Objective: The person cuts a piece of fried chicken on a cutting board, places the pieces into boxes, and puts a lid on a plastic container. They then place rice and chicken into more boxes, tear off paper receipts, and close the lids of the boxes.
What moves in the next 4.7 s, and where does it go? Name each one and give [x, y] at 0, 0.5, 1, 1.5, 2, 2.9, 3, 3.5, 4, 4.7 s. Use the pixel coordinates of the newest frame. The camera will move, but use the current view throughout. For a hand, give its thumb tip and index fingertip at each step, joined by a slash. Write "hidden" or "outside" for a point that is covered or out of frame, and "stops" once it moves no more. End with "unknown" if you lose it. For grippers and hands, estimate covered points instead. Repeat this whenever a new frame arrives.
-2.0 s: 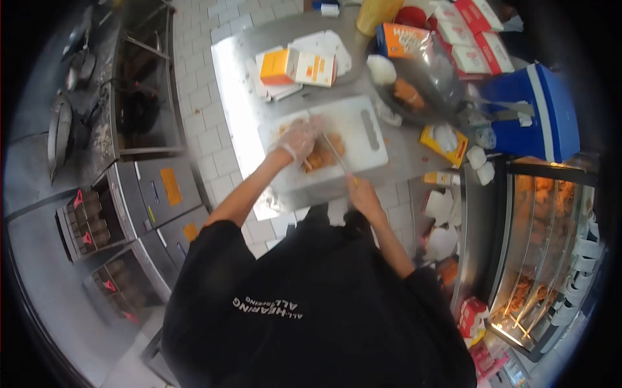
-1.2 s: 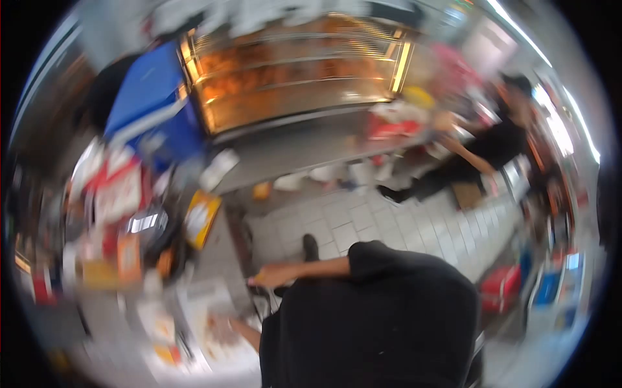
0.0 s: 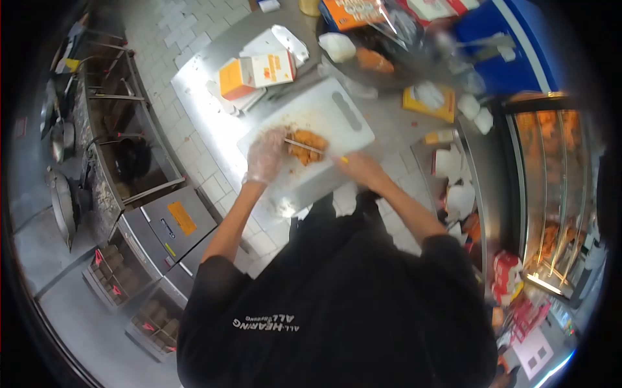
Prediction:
yellow-handled knife: [317, 151] [333, 156] [435, 226] [457, 253] [468, 285] [308, 174] [294, 169] [323, 150] [299, 176] [309, 172]
fried chicken fillet: [307, 146] [310, 148] [309, 139] [309, 138] [309, 137] [309, 137] [309, 137] [327, 132] stops
fried chicken fillet: hidden hidden hidden hidden [577, 247] [263, 177] [272, 176] [295, 162] stops
left hand: [276, 151]/[283, 130] [302, 150]/[278, 128] [323, 132]/[314, 122] [559, 285]/[563, 288] [577, 256]/[577, 252] [274, 182]/[258, 171] [278, 182]/[259, 168] [296, 174]/[284, 157] [266, 155]/[278, 135] [276, 149]/[290, 131]
right hand: [333, 158]/[349, 167] [347, 166]/[356, 177] [430, 250]/[415, 253] [452, 272]/[437, 276] [458, 299]/[446, 304] [343, 202]/[344, 212] [319, 189]/[325, 201] [335, 174]/[340, 189] [311, 198]/[319, 208] [319, 189]/[327, 201]

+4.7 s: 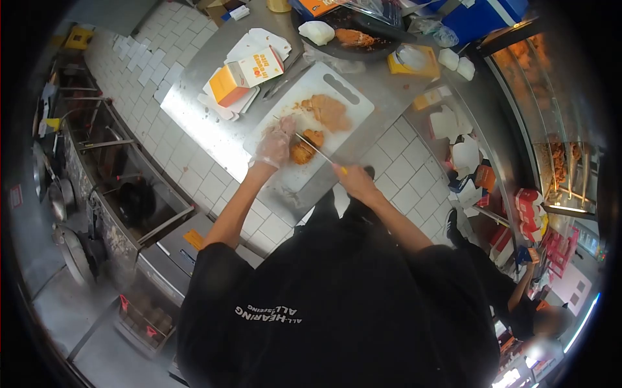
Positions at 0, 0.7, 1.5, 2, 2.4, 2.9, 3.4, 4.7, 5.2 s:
yellow-handled knife: [322, 154] [316, 162] [325, 149] [361, 146] [313, 149] [313, 148] [355, 121] [361, 94] [361, 94]
left hand: [284, 141]/[293, 120] [277, 149]/[283, 127] [302, 150]/[279, 154] [319, 151]/[308, 130] [280, 142]/[277, 117] [279, 139]/[286, 119] [322, 143]/[312, 128] [454, 188]/[447, 189] [449, 158]/[446, 157]
right hand: [336, 167]/[346, 179] [329, 171]/[342, 182] [351, 180]/[360, 194] [385, 180]/[388, 201] [330, 163]/[339, 176] [326, 160]/[337, 172] [367, 141]/[372, 152] [428, 238]/[424, 240] [478, 170]/[477, 170]

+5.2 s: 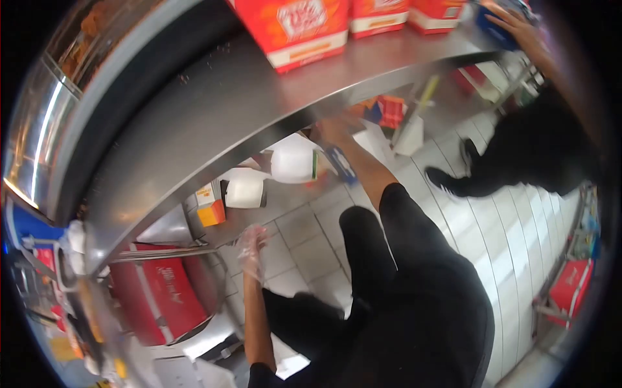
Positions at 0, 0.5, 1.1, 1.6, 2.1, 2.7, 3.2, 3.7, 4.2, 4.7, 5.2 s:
brown paper takeout box: hidden [305, 120] [323, 117] [325, 133] [318, 128] [309, 118] [310, 107] [336, 189] [78, 205] [135, 159] [113, 175]
brown paper takeout box: hidden [306, 116] [324, 111] [327, 128] [319, 123] [310, 112] [311, 101] [351, 177] [153, 174] [172, 158] [149, 176]
left hand: [251, 230]/[256, 228] [265, 255]/[269, 255] [260, 250]/[261, 249] [260, 248]/[260, 247] [266, 248]/[265, 247] [261, 249]/[259, 247] [262, 248]/[258, 246] [263, 252]/[261, 247] [109, 316]/[130, 317] [46, 153]/[61, 157] [78, 154]/[84, 159]
right hand: [320, 127]/[321, 126] [308, 114]/[307, 111] [320, 104]/[320, 101] [320, 122]/[318, 120] [312, 121]/[308, 121] [314, 111]/[305, 105] [316, 98]/[312, 94] [339, 165]/[345, 162] [23, 154]/[31, 138] [103, 128]/[100, 125] [79, 136]/[80, 130]

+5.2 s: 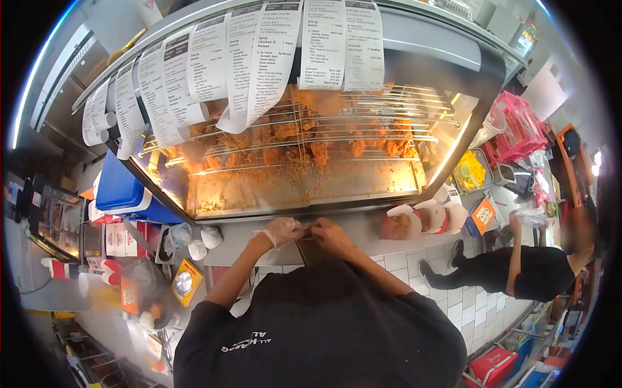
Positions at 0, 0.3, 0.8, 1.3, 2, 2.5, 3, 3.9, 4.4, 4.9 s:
fried chicken fillet: [190, 354] [190, 354] [190, 354] [185, 355] [188, 347] [178, 358] [319, 234] [348, 231] stops
brown paper takeout box: [314, 249] [311, 252] [290, 239] stops
brown paper takeout box: [316, 246] [314, 250] [356, 233] [340, 230] stops
left hand: [300, 235]/[297, 234] [303, 235]/[296, 232] [275, 237]/[273, 227] [195, 346]/[175, 350] [188, 345]/[184, 344] [170, 357]/[167, 357] [330, 233]/[328, 226] [296, 260]/[296, 258] [197, 371]/[185, 371] [195, 370]/[197, 371]
right hand: [315, 237]/[317, 235] [311, 244]/[311, 241] [350, 220]/[349, 213] [316, 261]/[317, 257] [270, 317]/[274, 319] [288, 316]/[291, 317] [342, 313]/[339, 315] [353, 296]/[350, 300] [323, 314]/[326, 316] [300, 322]/[305, 325]

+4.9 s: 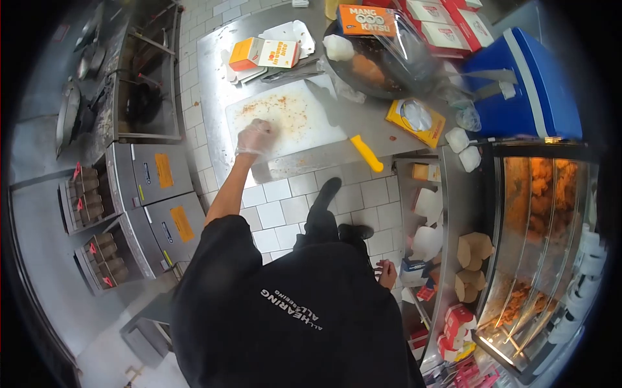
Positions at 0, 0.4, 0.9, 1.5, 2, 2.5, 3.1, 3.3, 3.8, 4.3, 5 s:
fried chicken fillet: [259, 131] [387, 161] [480, 257] [486, 293] [488, 323] stops
brown paper takeout box: [474, 250] [474, 250] [474, 250] [474, 268] [471, 268] [471, 268] [463, 274] stops
brown paper takeout box: [469, 285] [469, 285] [469, 285] [468, 288] [467, 290] [467, 290] [463, 298] stops
left hand: [272, 130]/[268, 130] [392, 151]/[389, 153] [471, 255]/[470, 249] [465, 272]/[467, 268] [484, 275]/[481, 267] [494, 234]/[486, 243] [468, 253]/[468, 252] [462, 251]/[463, 249] [466, 249]/[459, 256] [474, 258]/[468, 262] [464, 245]/[461, 248]
right hand: [387, 260]/[381, 262] [399, 285]/[393, 282] [391, 310]/[385, 305] [450, 293]/[460, 296] [462, 365]/[464, 362] [471, 344]/[471, 341] [440, 327]/[438, 323] [439, 319]/[438, 313] [483, 383]/[489, 375] unknown

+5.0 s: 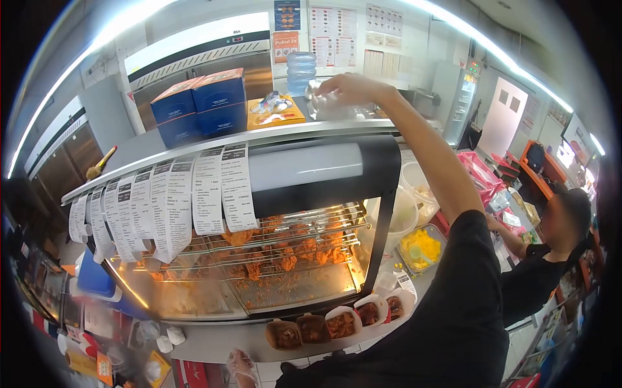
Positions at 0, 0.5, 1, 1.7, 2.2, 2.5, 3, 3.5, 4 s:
right hand: [326, 109]/[319, 95] [342, 121]/[324, 94] [345, 120]/[330, 98] [321, 121]/[311, 94] [321, 117]/[311, 97] [324, 121]/[313, 99] [331, 120]/[311, 99] [340, 118]/[308, 113] [336, 119]/[308, 113]

